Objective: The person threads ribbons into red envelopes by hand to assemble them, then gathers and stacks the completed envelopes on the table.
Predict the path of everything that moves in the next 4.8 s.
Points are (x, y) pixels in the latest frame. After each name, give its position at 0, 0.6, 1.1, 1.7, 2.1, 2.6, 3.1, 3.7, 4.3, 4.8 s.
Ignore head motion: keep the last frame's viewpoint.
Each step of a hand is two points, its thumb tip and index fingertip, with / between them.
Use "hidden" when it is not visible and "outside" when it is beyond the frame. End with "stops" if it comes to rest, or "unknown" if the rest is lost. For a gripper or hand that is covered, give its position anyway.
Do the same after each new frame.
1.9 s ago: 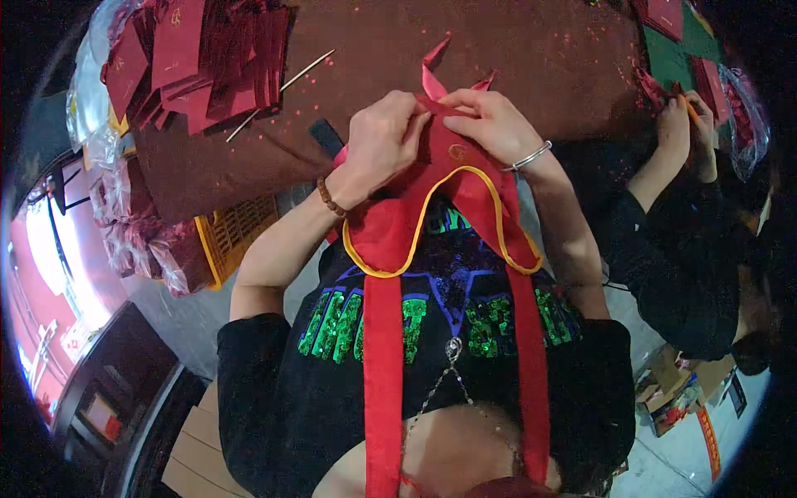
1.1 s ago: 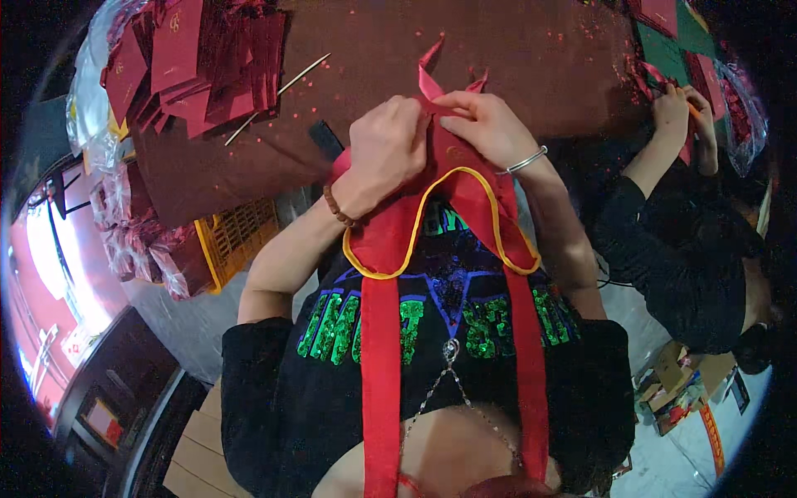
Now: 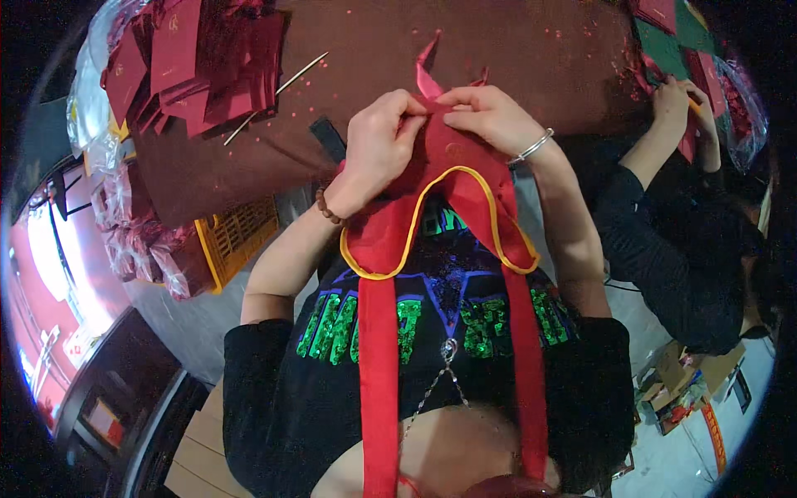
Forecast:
left hand: (420, 118)/(415, 110) (407, 121)/(410, 113) (423, 118)/(419, 113) (424, 116)/(420, 111) (424, 116)/(417, 117) (424, 118)/(424, 114) (421, 121)/(413, 118) (422, 127)/(422, 118) (402, 123)/(409, 116) (414, 113)/(413, 107)
right hand: (445, 118)/(433, 110) (429, 126)/(423, 108) (437, 126)/(432, 108) (440, 125)/(430, 108) (442, 125)/(432, 106) (443, 125)/(436, 106) (440, 125)/(431, 106) (442, 128)/(433, 108) (429, 127)/(422, 105) (453, 115)/(453, 98)

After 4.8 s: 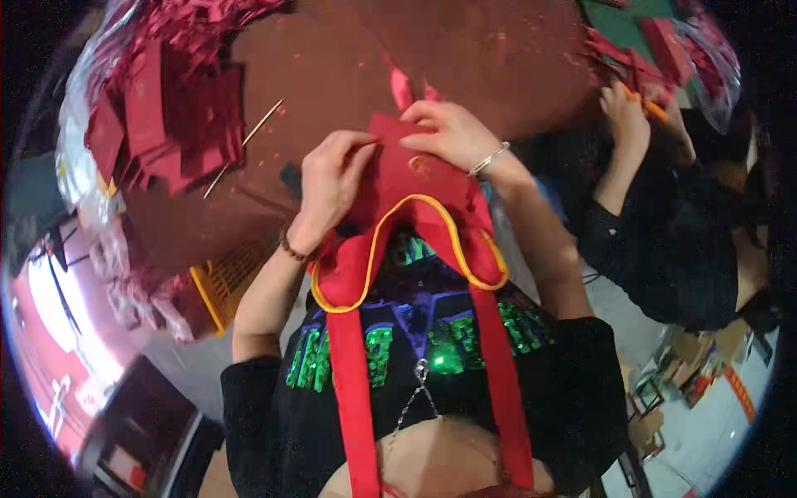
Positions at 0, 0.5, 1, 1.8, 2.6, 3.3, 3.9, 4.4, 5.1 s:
red paper gift envelope with gold logo: (408, 164) (395, 174) (394, 177) (394, 177) (393, 179) (382, 190) (386, 183) (393, 181) (397, 157)
pink-red satin ribbon: hidden hidden hidden hidden hidden (345, 199) (376, 188) (366, 191) (359, 145)
left hand: (368, 146)/(366, 140) (368, 142)/(371, 132) (369, 150)/(368, 140) (373, 143)/(368, 139) (377, 149)/(371, 133) (369, 152)/(369, 153) (348, 81)/(344, 82) (355, 145)/(349, 141) (369, 182)/(347, 145)
right hand: (409, 139)/(407, 121) (396, 149)/(391, 131) (401, 153)/(390, 135) (392, 153)/(386, 134) (392, 153)/(384, 130) (382, 174)/(387, 151) (388, 166)/(389, 145) (420, 171)/(420, 145) (440, 134)/(440, 121)

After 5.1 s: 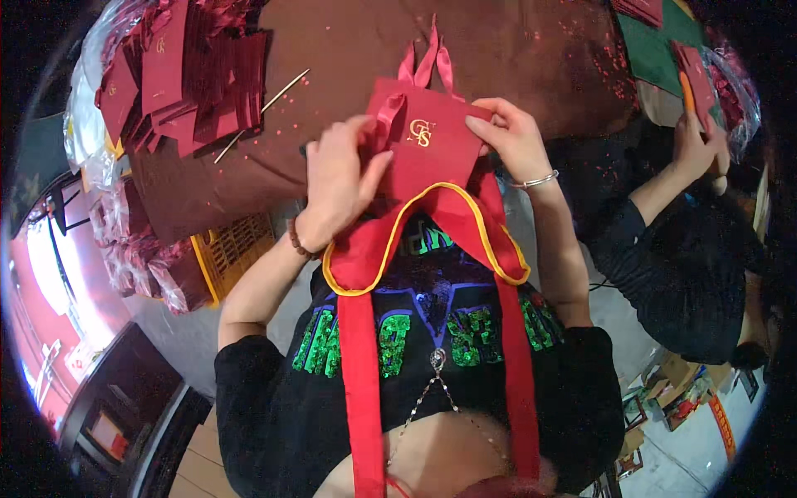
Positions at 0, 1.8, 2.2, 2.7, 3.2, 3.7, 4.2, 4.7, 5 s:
red paper gift envelope with gold logo: (423, 139) (429, 143) (428, 145) (437, 147) (441, 151) (441, 152) (444, 154) (437, 153) (430, 157)
pink-red satin ribbon: (387, 122) (350, 111) (342, 121) (341, 120) (343, 121) (351, 126) (350, 128) (376, 140) (391, 148)
left hand: (392, 160)/(375, 121) (433, 133)/(427, 126) (437, 128)/(431, 118) (434, 131)/(425, 128) (433, 130)/(428, 130) (436, 134)/(427, 135) (434, 140)/(432, 137) (426, 144)/(427, 136) (432, 127)/(422, 119)
right hand: (468, 122)/(469, 110) (454, 131)/(459, 113) (451, 129)/(453, 110) (453, 135)/(456, 117) (453, 136)/(453, 115) (452, 140)/(451, 125) stops

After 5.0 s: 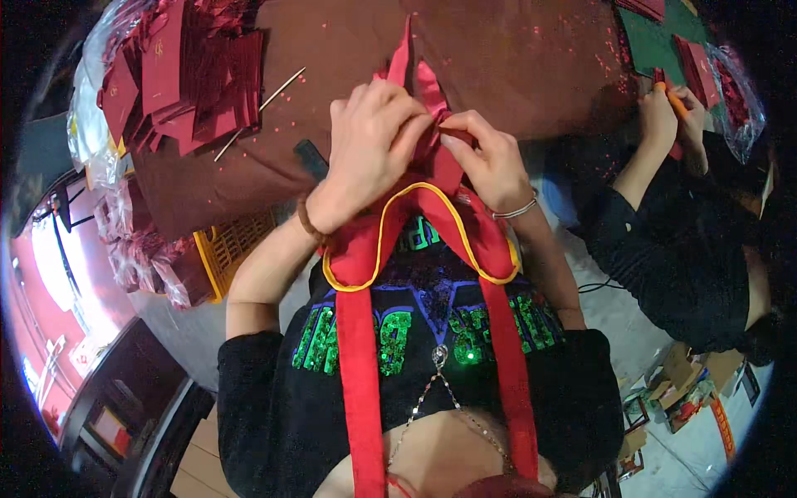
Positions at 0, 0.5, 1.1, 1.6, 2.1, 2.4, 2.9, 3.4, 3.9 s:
red paper gift envelope with gold logo: (427, 154) (398, 167) (403, 170) (402, 157) (405, 157) (404, 153) (399, 146) (397, 140) (393, 144)
pink-red satin ribbon: (388, 146) (413, 160) (396, 151) (388, 152) (405, 146) (409, 138) (406, 106) (409, 99) (400, 102)
left hand: (429, 124)/(419, 117) (420, 116)/(410, 118) (430, 97)/(419, 99) (382, 57)/(379, 54) (386, 79)/(395, 56) (437, 96)/(420, 95) (388, 13)/(394, 6) (372, 92)/(378, 89) (360, 88)/(373, 92)
right hand: (450, 138)/(446, 124) (438, 145)/(444, 125) (439, 150)/(449, 127) (444, 143)/(453, 124) (444, 142)/(450, 121) (430, 153)/(445, 107) (426, 154)/(450, 90) (437, 117)/(450, 89) (433, 115)/(454, 84)

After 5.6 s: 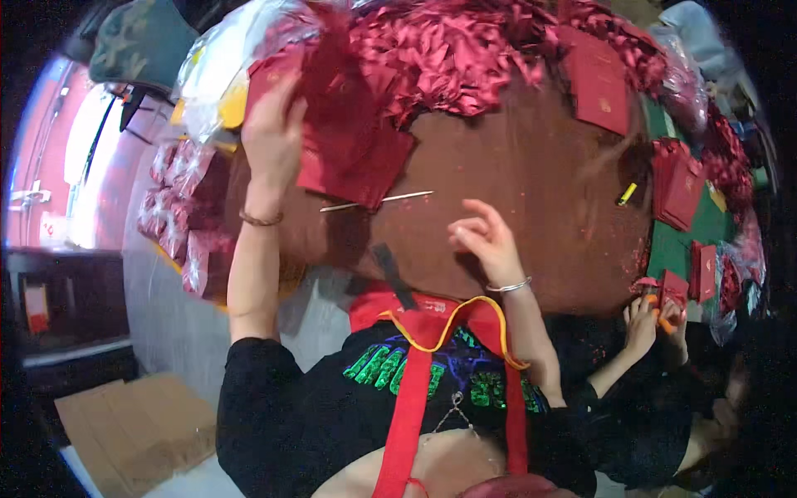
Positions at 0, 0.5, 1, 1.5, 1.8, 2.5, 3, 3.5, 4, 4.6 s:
red paper gift envelope with gold logo: (293, 93) (347, 96) stops
stack of flat red envelopes: (598, 78) (598, 78) (598, 78) (598, 78) (596, 82) (588, 77) (598, 83) (600, 106) (588, 135) (578, 115)
left hand: (299, 101)/(294, 74) (356, 133)/(347, 109) (458, 183)/(464, 171) (577, 128)/(570, 101) (590, 108)/(572, 70) (580, 65)/(554, 37) (592, 75)/(560, 40) (574, 123)/(577, 70) (552, 152)/(554, 113) (555, 125)/(549, 106)
right hand: (459, 232)/(464, 203) (465, 247)/(465, 229) (492, 251)/(492, 235) (591, 170)/(596, 161) (606, 111)/(630, 110) (596, 67)/(609, 68) (603, 92)/(609, 82) (600, 142)/(612, 104) (678, 151)/(665, 133) (635, 138)/(606, 123)

